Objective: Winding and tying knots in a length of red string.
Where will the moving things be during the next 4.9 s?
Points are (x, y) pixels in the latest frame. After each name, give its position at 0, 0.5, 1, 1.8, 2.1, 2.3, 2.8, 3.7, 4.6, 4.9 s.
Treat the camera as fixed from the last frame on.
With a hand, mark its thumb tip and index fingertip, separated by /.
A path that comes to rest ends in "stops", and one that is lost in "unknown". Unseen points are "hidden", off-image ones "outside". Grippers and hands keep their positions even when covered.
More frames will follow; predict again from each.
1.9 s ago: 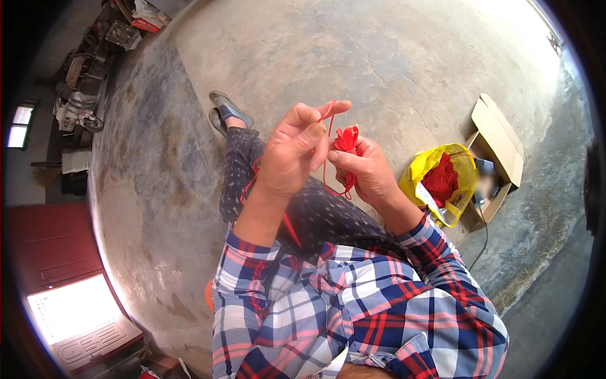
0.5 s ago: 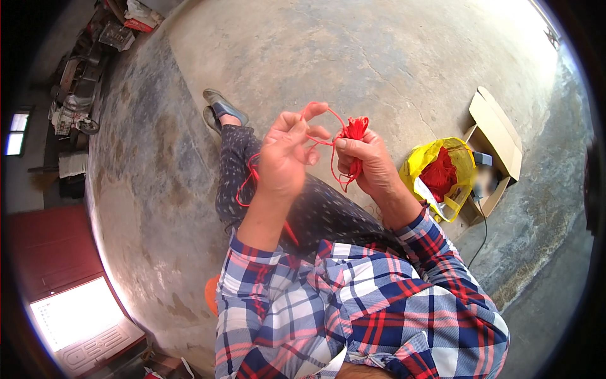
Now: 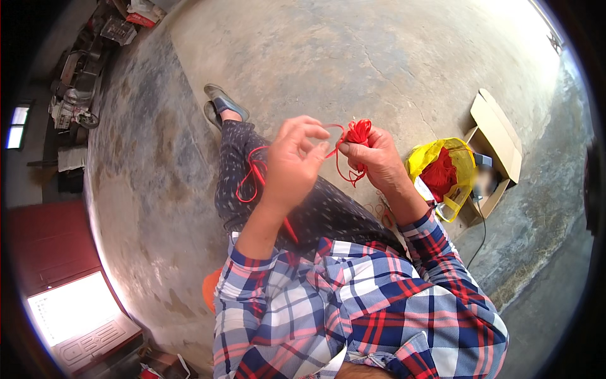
bundle of red string: (358, 139) (350, 142) (352, 139) (375, 104) (333, 146) (331, 147) (330, 154) (453, 111) (459, 116) (440, 123)
left hand: (320, 144)/(321, 132) (333, 152)/(333, 147) (323, 144)/(318, 143) (323, 151)/(320, 149) (327, 153)/(325, 151) (323, 153)/(322, 150) (309, 149)/(309, 146) (295, 140)/(291, 141) (288, 143)/(291, 145) (268, 151)/(271, 140)
right hand: (343, 145)/(345, 143) (341, 149)/(338, 145) (345, 145)/(339, 140) (379, 104)/(377, 96) (334, 144)/(327, 140) (330, 154)/(326, 145) (338, 159)/(332, 149) (465, 101)/(456, 100) (467, 104)/(461, 103) (442, 110)/(436, 115)

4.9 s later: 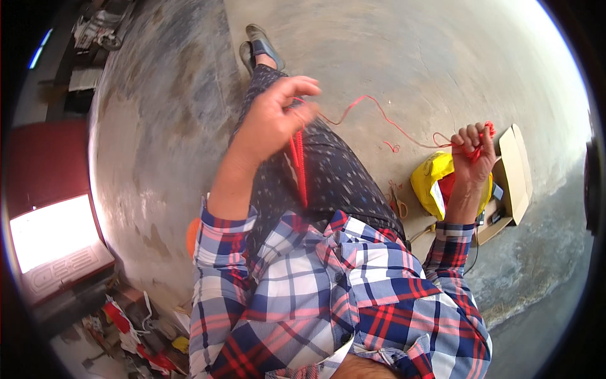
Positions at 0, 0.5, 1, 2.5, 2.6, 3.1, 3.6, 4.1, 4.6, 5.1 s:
bundle of red string: (481, 140) (342, 137) (304, 138) (299, 192) (331, 215) (291, 190) (347, 201) (341, 209) (315, 156) (330, 200)
left hand: (315, 104)/(318, 94) (339, 162)/(343, 141) (294, 137)/(307, 131) (317, 194)/(319, 188) (322, 212)/(326, 206) (313, 185)/(316, 180) (330, 211)/(342, 194) (332, 208)/(334, 204) (306, 160)/(306, 156) (316, 195)/(315, 188)
right hand: (487, 129)/(480, 131) (335, 139)/(321, 117) (353, 158)/(352, 154) (330, 191)/(335, 194) (335, 182)/(338, 187) (327, 191)/(332, 196) (341, 169)/(345, 178) (342, 180)/(345, 185) (336, 180)/(339, 187) (329, 176)/(335, 187)

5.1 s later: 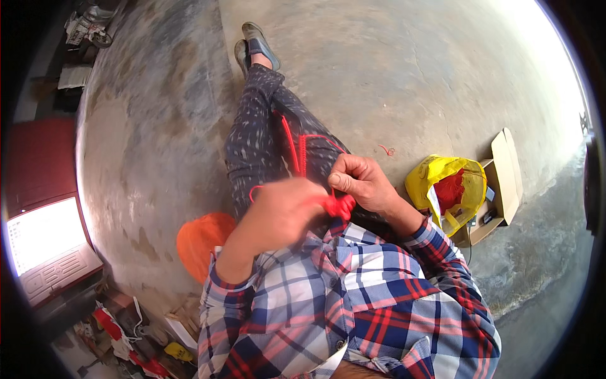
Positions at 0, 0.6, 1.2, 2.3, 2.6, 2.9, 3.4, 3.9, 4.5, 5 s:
bundle of red string: (331, 204) (317, 126) (329, 118) (357, 148) (380, 174) (341, 242) (330, 126) (390, 77) (490, 147) (347, 177)
left hand: (317, 199)/(316, 192) (305, 132)/(304, 127) (304, 133)/(304, 123) (333, 140)/(323, 127) (332, 136)/(324, 124) (329, 133)/(324, 125) (307, 117)/(313, 125) (300, 109)/(307, 119) (303, 122)/(301, 124) (353, 178)/(353, 160)
right hand: (330, 179)/(335, 190) (329, 106)/(330, 116) (335, 115)/(330, 111) (344, 154)/(349, 148) (377, 184)/(371, 178) (339, 278)/(331, 254) (331, 134)/(325, 122) (390, 90)/(375, 84) (493, 152)/(486, 159) (358, 173)/(334, 183)

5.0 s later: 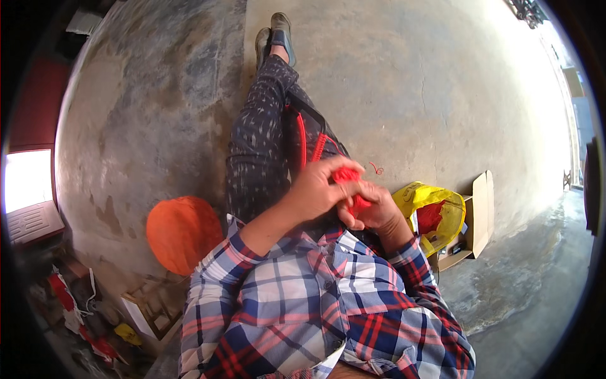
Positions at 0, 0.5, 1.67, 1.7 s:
bundle of red string: (350, 185) (331, 143) (390, 321) (403, 305)
left hand: (357, 187)/(359, 170) (315, 140)/(318, 127) (322, 126)/(318, 119) (321, 122)/(316, 115)
right hand: (362, 183)/(336, 188) (322, 141)/(321, 127) (412, 332)/(379, 333) (430, 317)/(395, 320)

